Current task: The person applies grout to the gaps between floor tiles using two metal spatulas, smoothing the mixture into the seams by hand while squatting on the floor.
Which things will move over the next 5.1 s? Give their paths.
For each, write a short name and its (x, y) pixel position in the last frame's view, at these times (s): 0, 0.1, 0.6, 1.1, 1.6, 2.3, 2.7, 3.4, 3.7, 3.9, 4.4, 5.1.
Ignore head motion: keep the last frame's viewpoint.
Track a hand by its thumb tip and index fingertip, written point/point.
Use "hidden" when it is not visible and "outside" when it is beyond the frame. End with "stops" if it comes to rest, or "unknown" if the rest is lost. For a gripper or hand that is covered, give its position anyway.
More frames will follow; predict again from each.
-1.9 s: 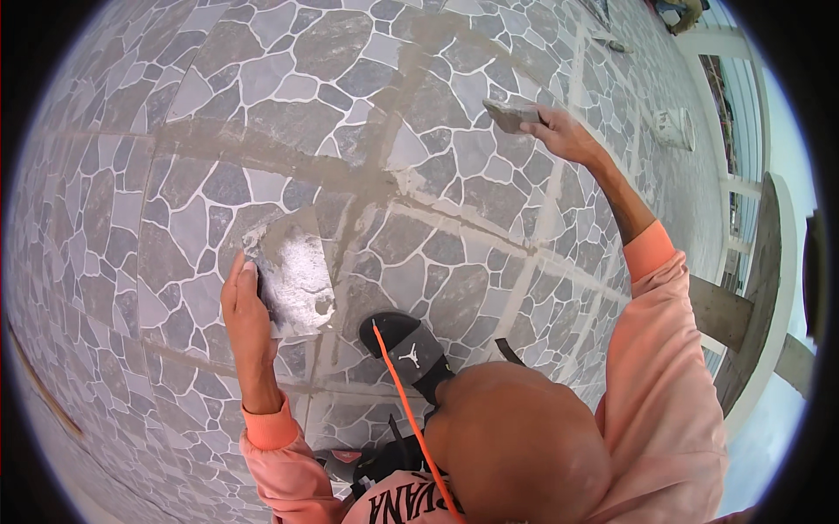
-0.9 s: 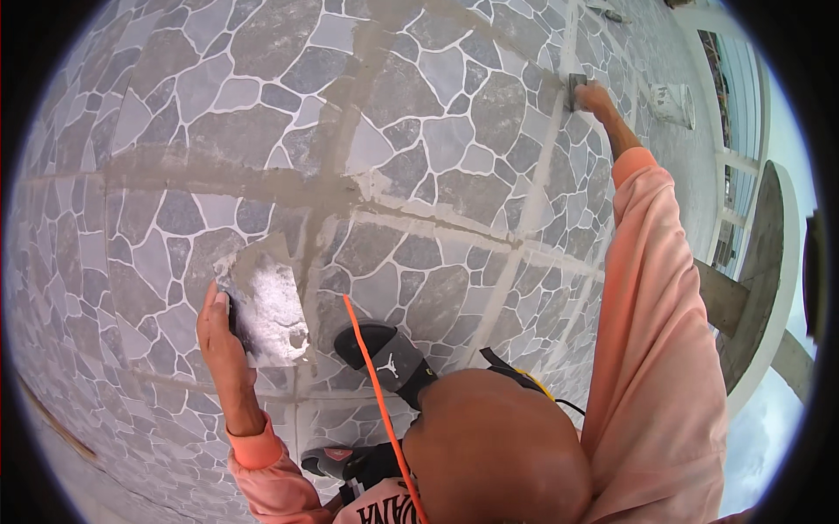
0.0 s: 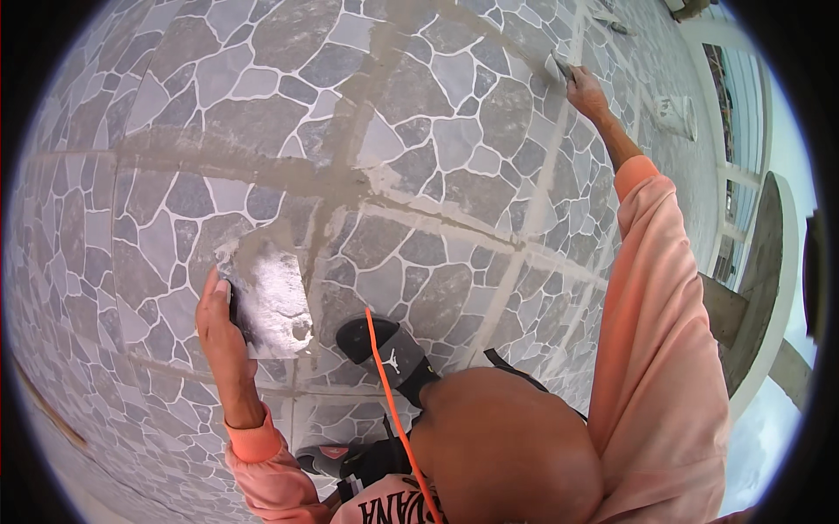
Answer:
shiny metal spatula with dark handle: (269, 291) (271, 291) (275, 290) (279, 289) (270, 296) (266, 295) (270, 294) (222, 294) (224, 302) (228, 308) (237, 305) (234, 297)
pink-backed grout spatula: (560, 69) (529, 67) (515, 65) (572, 88) (543, 85) (564, 95) (505, 41) (311, 95) (338, 159) (384, 152) (543, 61) (553, 66)
left hand: (217, 287)/(218, 266) (218, 288)/(218, 268) (221, 285)/(222, 262) (226, 285)/(228, 261) (215, 294)/(217, 272) (216, 287)/(219, 266) (214, 292)/(219, 269) (187, 299)/(192, 269) (188, 311)/(191, 281) (188, 320)/(190, 293) (196, 313)/(200, 289) (193, 305)/(196, 281)
right hand: (562, 80)/(555, 63) (544, 82)/(537, 65) (529, 67)/(521, 58) (569, 83)/(573, 86) (556, 93)/(552, 81) (571, 89)/(571, 93) (497, 33)/(506, 39) (332, 77)/(318, 71) (363, 153)/(339, 129) (415, 147)/(393, 122) (551, 71)/(545, 54) (557, 70)/(553, 61)

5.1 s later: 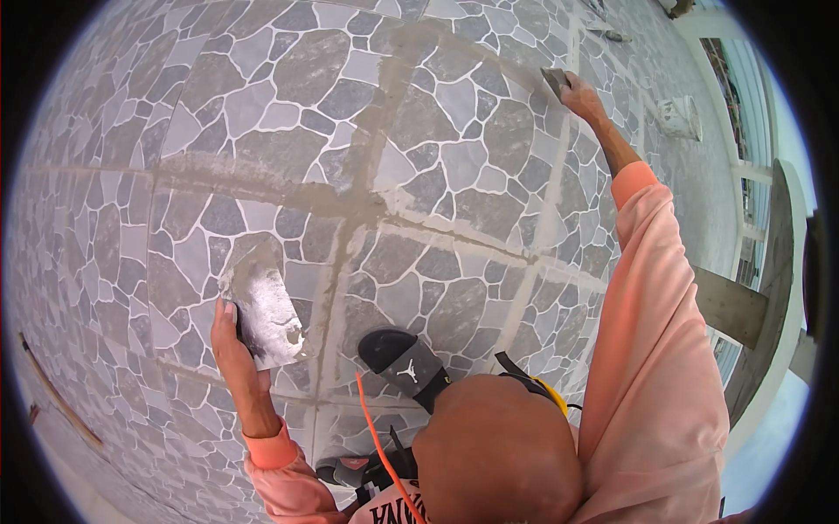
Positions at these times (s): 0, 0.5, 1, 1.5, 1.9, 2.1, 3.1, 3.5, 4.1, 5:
shiny metal spatula with dark handle: (265, 304) (277, 297) (280, 290) (242, 335) (232, 334) (227, 343) (213, 365) (213, 367) (198, 362) outside
pink-backed grout spatula: (556, 83) (522, 69) (425, 21) (402, 48) (372, 197) (392, 230) (237, 403) (247, 328) (212, 317) outside
left hand: (226, 308)/(229, 289) (238, 299)/(240, 282) (239, 289)/(241, 269) (203, 336)/(205, 317) (194, 348)/(196, 322) (192, 359)/(191, 335) (198, 374)/(194, 351) (185, 387)/(180, 354) (173, 381)/(168, 353) outside
right hand: (560, 86)/(556, 77) (519, 63)/(526, 62) (424, 23)/(428, 16) (413, 52)/(403, 39) (398, 204)/(377, 190) (412, 223)/(396, 211) (275, 388)/(235, 423) (290, 316)/(244, 345) (236, 312)/(200, 305) outside/(167, 521)

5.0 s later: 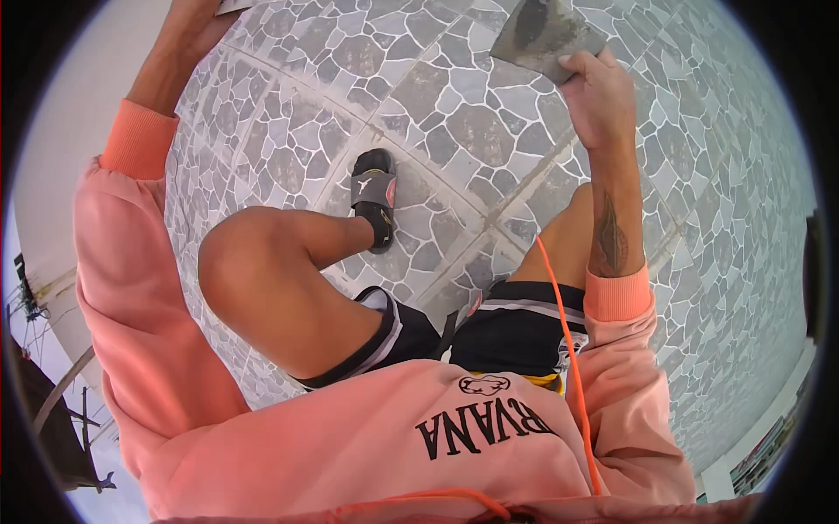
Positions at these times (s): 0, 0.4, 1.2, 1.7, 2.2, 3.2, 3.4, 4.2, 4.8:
shiny metal spatula with dark handle: (236, 5) (184, 302) (230, 290) (243, 276) (245, 279) (250, 231) (279, 184) (429, 102) (448, 58)
pink-backed grout spatula: (547, 39) (409, 99) (382, 163) (273, 247) (273, 256) (325, 237) (364, 222) (509, 161) (613, 117)
square metal board with grout: hidden (245, 253) (245, 253) (245, 253) (248, 251) (279, 216) (316, 184) (475, 123) (472, 122)
left hand: outside (169, 314)/(173, 304) (224, 301)/(228, 294) (237, 285)/(241, 278) (238, 287)/(242, 281) (241, 233)/(248, 225) (261, 184)/(272, 177) (418, 90)/(426, 93) (437, 35)/(437, 45)
right hand: (576, 61)/(567, 39) (429, 102)/(414, 92) (395, 156)/(383, 151) (279, 242)/(279, 241) (276, 250)/(275, 247) (332, 237)/(327, 231) (369, 228)/(365, 219) (517, 165)/(519, 165) (633, 127)/(624, 123)

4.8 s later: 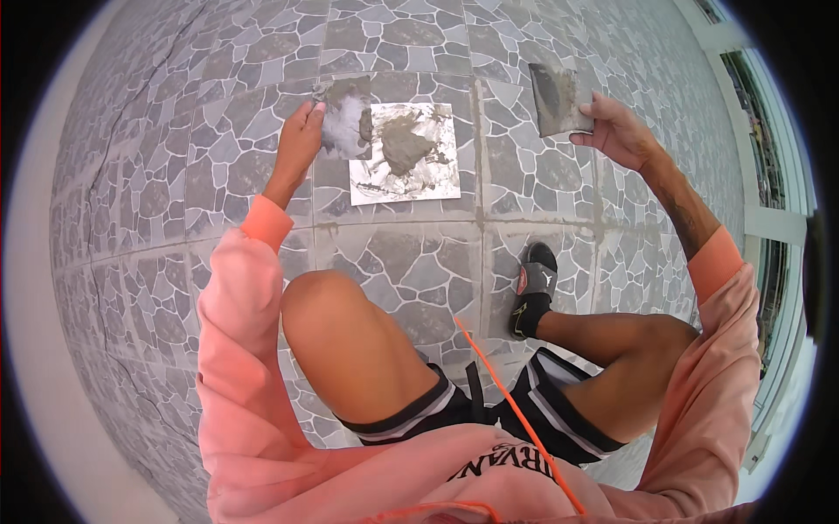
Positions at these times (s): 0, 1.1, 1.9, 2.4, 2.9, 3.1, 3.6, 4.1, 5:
shiny metal spatula with dark handle: (343, 119) (373, 105) (407, 113) (399, 137) (374, 140) (379, 147) (412, 158) (410, 157) (409, 172)
pink-backed grout spatula: (560, 100) (408, 125) (436, 127) (418, 138) (454, 124) (451, 130) (455, 140) (456, 138) (458, 146)
left hand: (315, 106)/(319, 114) (356, 91)/(350, 106) (402, 100)/(385, 92) (395, 128)/(380, 119) (366, 134)/(357, 120) (374, 147)/(373, 128) (387, 178)/(412, 164) (389, 177)/(411, 162) (385, 190)/(415, 176)
right hand: (586, 106)/(569, 98) (430, 122)/(413, 115) (429, 116)/(430, 124) (412, 130)/(413, 138) (458, 117)/(454, 117) (466, 133)/(456, 128) (473, 141)/(462, 137) (475, 141)/(463, 137) (476, 149)/(466, 145)

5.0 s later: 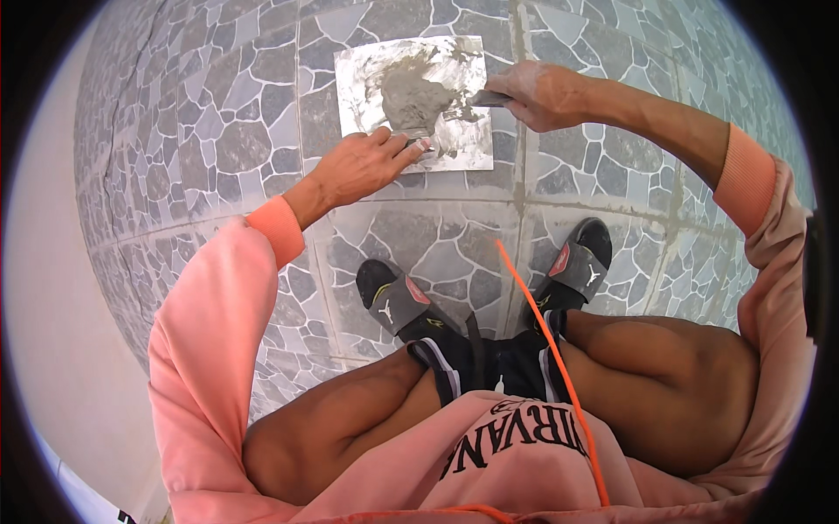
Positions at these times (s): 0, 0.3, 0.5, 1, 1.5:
shiny metal spatula with dark handle: (418, 135) (415, 137) (420, 113) (416, 107) (417, 121)
left hand: (387, 161)/(427, 140) (389, 155)/(422, 135) (388, 149)/(421, 127) (387, 147)/(419, 122) (387, 157)/(424, 138)

